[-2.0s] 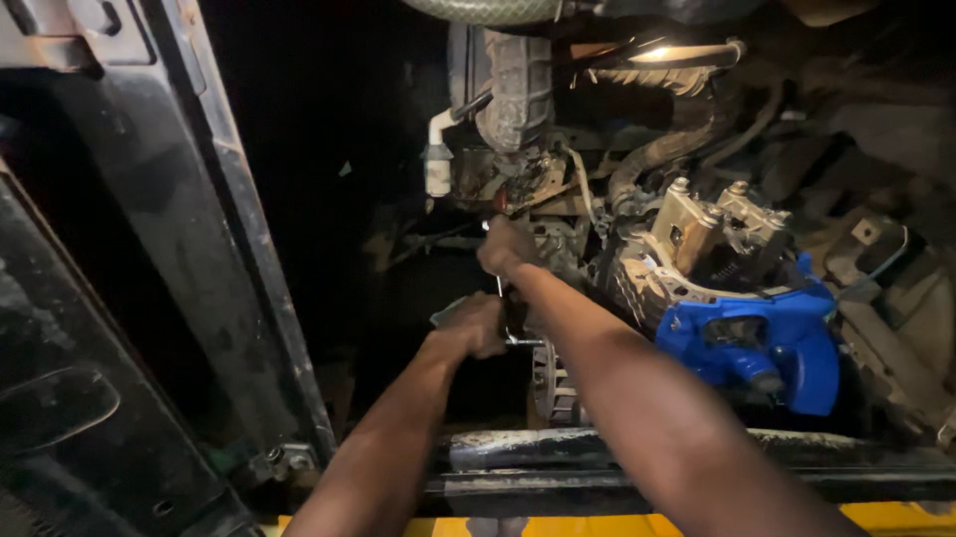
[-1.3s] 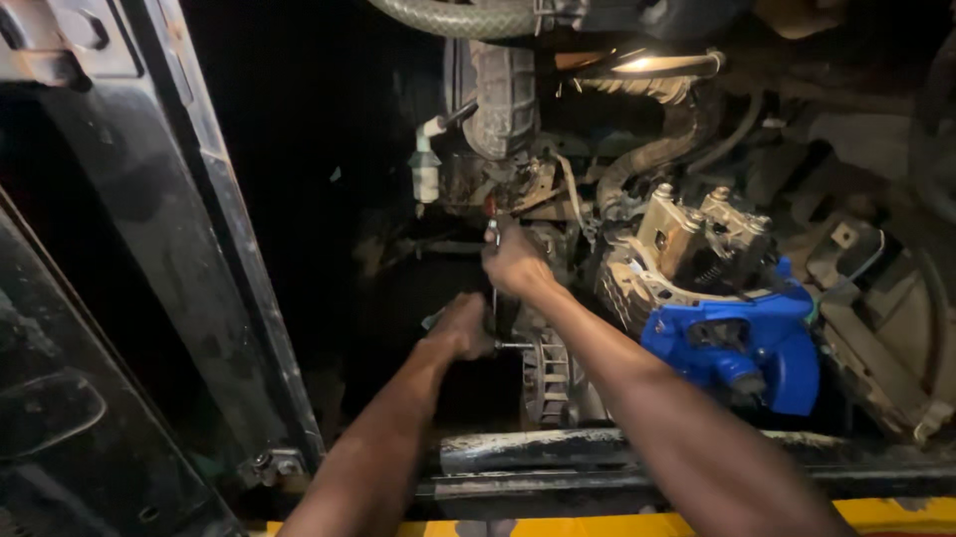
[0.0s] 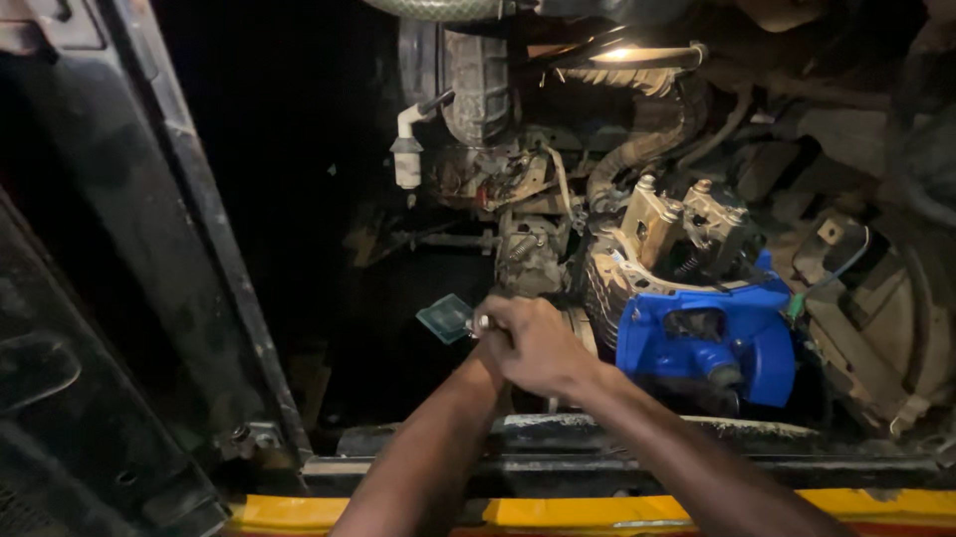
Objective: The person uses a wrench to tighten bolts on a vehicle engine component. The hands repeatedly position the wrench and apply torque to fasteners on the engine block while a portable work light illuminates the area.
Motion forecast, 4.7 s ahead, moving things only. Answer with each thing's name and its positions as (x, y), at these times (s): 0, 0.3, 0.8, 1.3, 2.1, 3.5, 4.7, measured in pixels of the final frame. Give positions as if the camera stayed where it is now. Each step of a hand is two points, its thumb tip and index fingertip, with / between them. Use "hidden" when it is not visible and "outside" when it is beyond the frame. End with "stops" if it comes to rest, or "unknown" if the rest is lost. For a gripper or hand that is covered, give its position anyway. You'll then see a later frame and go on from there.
silver offset ring wrench: (481, 325) (479, 309) (494, 309) (500, 279) (486, 276) (481, 289) (493, 308)
left hand: (521, 345)/(529, 313) (537, 359)/(544, 324) (476, 345)/(472, 332) (478, 340)/(476, 322) (480, 334)/(474, 324) (529, 351)/(538, 306) (477, 343)/(474, 339)
right hand: (489, 334)/(481, 321) (489, 327)/(482, 312) (501, 304)/(502, 298) (499, 256)/(507, 235) (483, 245)/(484, 234) (482, 285)/(480, 287) (505, 317)/(492, 297)

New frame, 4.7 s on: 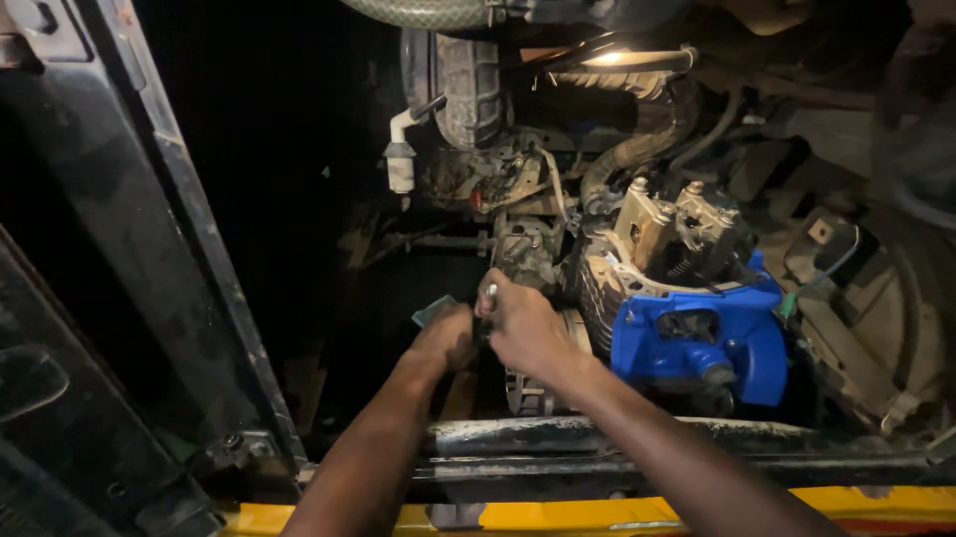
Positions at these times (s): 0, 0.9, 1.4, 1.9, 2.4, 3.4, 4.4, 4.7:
silver offset ring wrench: (488, 310) (466, 280) (462, 274) (461, 271) (458, 305) (483, 299) (469, 285) (475, 284)
left hand: (473, 345)/(471, 341) (461, 342)/(460, 330) (525, 393)/(537, 342) (509, 396)/(532, 354) (507, 392)/(525, 356) (459, 348)/(455, 345) (462, 356)/(457, 334) (454, 352)/(461, 340)
right hand: (501, 319)/(488, 300) (460, 252)/(463, 221) (461, 248)/(458, 227) (459, 251)/(459, 239) (459, 303)/(457, 288) (483, 309)/(482, 292) (462, 267)/(468, 260) (473, 267)/(470, 257)

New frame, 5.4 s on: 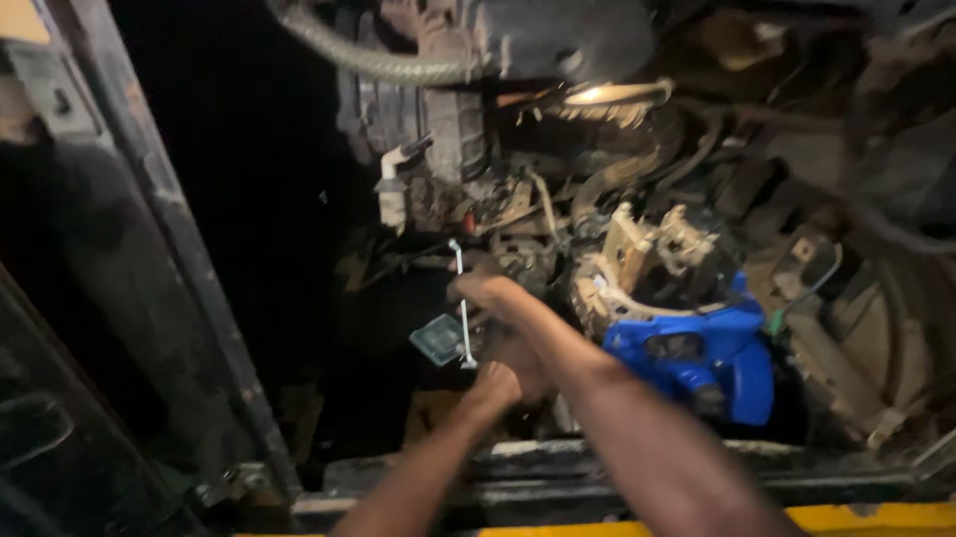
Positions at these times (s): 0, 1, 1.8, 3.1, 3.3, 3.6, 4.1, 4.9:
silver offset ring wrench: (463, 304) (457, 305) (454, 317) (458, 333) (455, 338) (455, 340) (456, 342) (490, 322)
left hand: (544, 391)/(532, 367) (549, 399)/(544, 379) (535, 403)/(534, 380) (535, 364)/(530, 342) (533, 360)/(528, 337) (526, 382)/(523, 357) (542, 390)/(552, 378) (460, 379)/(471, 362)
right hand: (451, 295)/(449, 269) (429, 274)/(443, 270) (444, 223)/(439, 253) (444, 277)/(457, 314) (448, 295)/(444, 318) (447, 357)/(443, 368) (455, 365)/(463, 355) (492, 339)/(490, 325)

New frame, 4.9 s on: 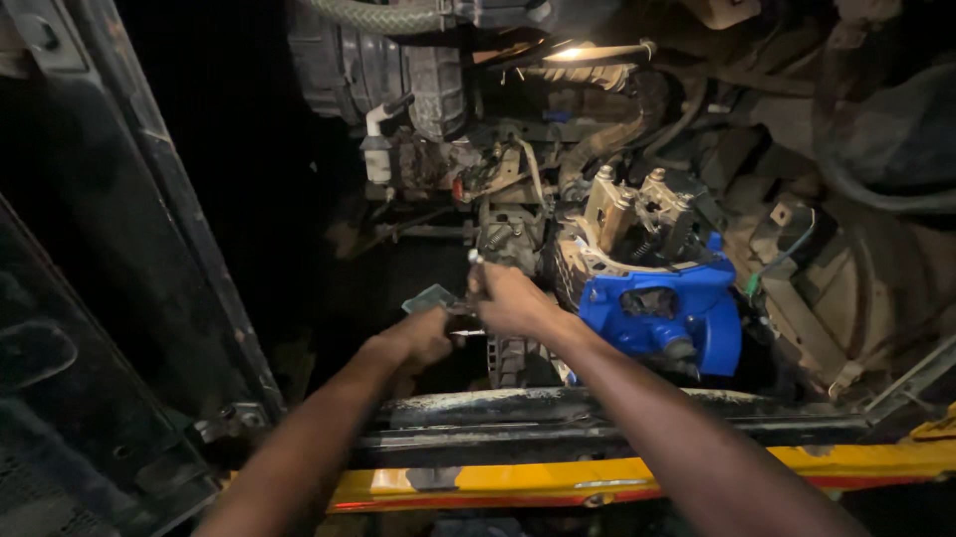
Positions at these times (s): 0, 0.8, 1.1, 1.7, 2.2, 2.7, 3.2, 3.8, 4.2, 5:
silver offset ring wrench: (478, 286) (480, 298) (480, 297) (486, 295) (479, 288) (481, 296) (479, 295) (476, 288) (460, 299) (473, 314)
left hand: (449, 342)/(460, 326) (454, 338)/(455, 329) (453, 342)/(455, 339) (457, 345)/(464, 335) (454, 345)/(460, 333) (468, 352)/(472, 347) (464, 351)/(468, 341) (458, 350)/(462, 337) (464, 349)/(465, 332) (467, 344)/(467, 335)
right hand: (480, 302)/(478, 290) (474, 283)/(482, 262) (478, 280)/(488, 257) (479, 282)/(483, 272) (477, 279)/(478, 262) (479, 285)/(480, 262) (479, 283)/(478, 265) (474, 282)/(474, 266) (453, 278)/(459, 277) (481, 324)/(473, 316)

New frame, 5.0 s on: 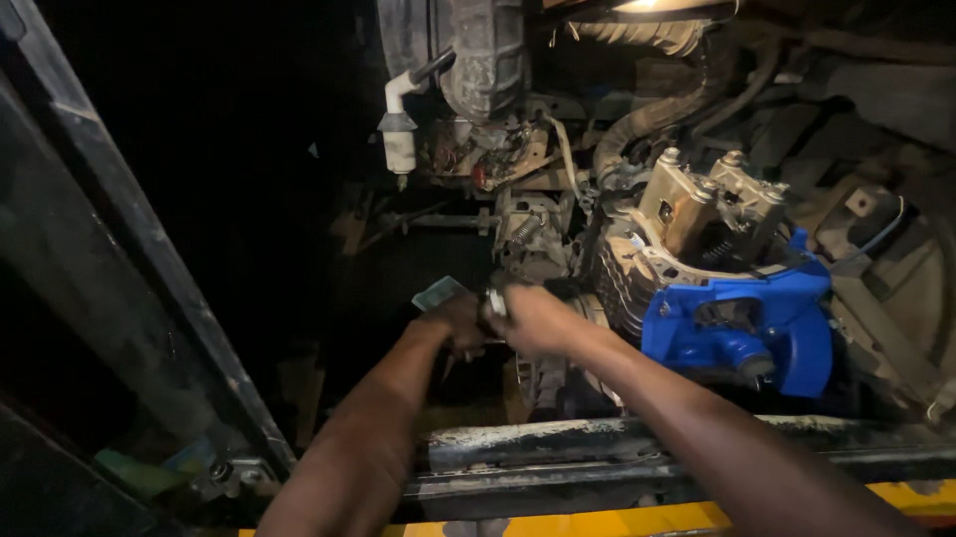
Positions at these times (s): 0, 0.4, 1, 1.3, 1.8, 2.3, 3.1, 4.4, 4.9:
silver offset ring wrench: (496, 315) (484, 290) (499, 365) (495, 360) (490, 288) (493, 371) (483, 289) (483, 291) (496, 369)
right hand: (505, 326)/(495, 316) (474, 265)/(479, 262) (514, 373)/(486, 349) (520, 372)/(493, 355) (486, 267)/(491, 266) (511, 396)/(495, 378) (476, 262)/(478, 260) (468, 249)/(482, 235) (517, 399)/(501, 380)

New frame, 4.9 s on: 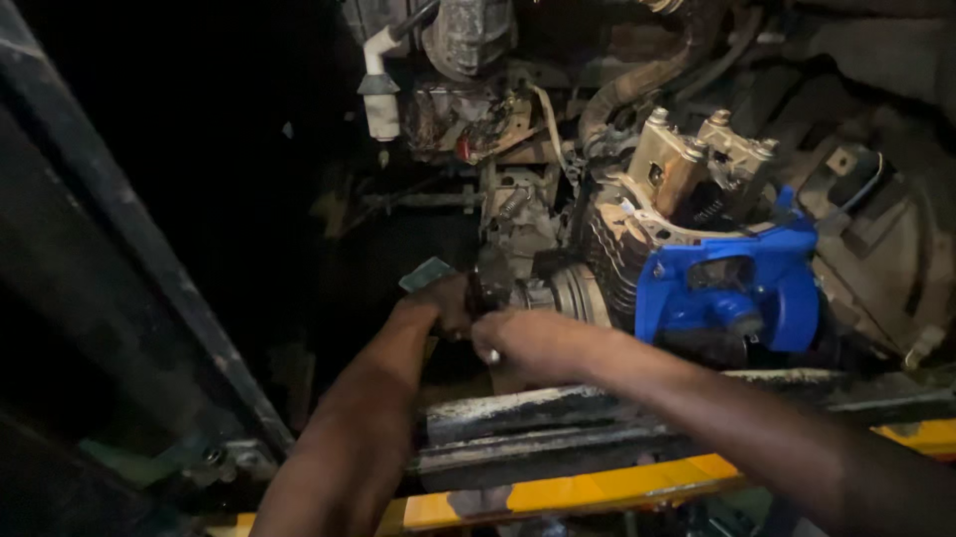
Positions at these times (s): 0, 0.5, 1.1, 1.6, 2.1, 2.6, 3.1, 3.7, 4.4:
silver offset ring wrench: (488, 345) (489, 298) (471, 276) (464, 275) (485, 264) (472, 266) (472, 267) (495, 316) (474, 247)
left hand: (477, 332)/(474, 319) (476, 325)/(473, 320) (473, 325)/(471, 321) (479, 334)/(479, 325) (473, 331)/(468, 314) (477, 338)/(475, 316) (484, 336)/(478, 303) (470, 311)/(466, 292) (477, 321)/(466, 310)
right hand: (510, 372)/(494, 355) (520, 326)/(493, 289) (444, 232)/(457, 234) (477, 283)/(469, 279) (498, 265)/(479, 238) (461, 232)/(465, 210) (471, 263)/(474, 256) (517, 336)/(491, 321) (468, 208)/(470, 199)

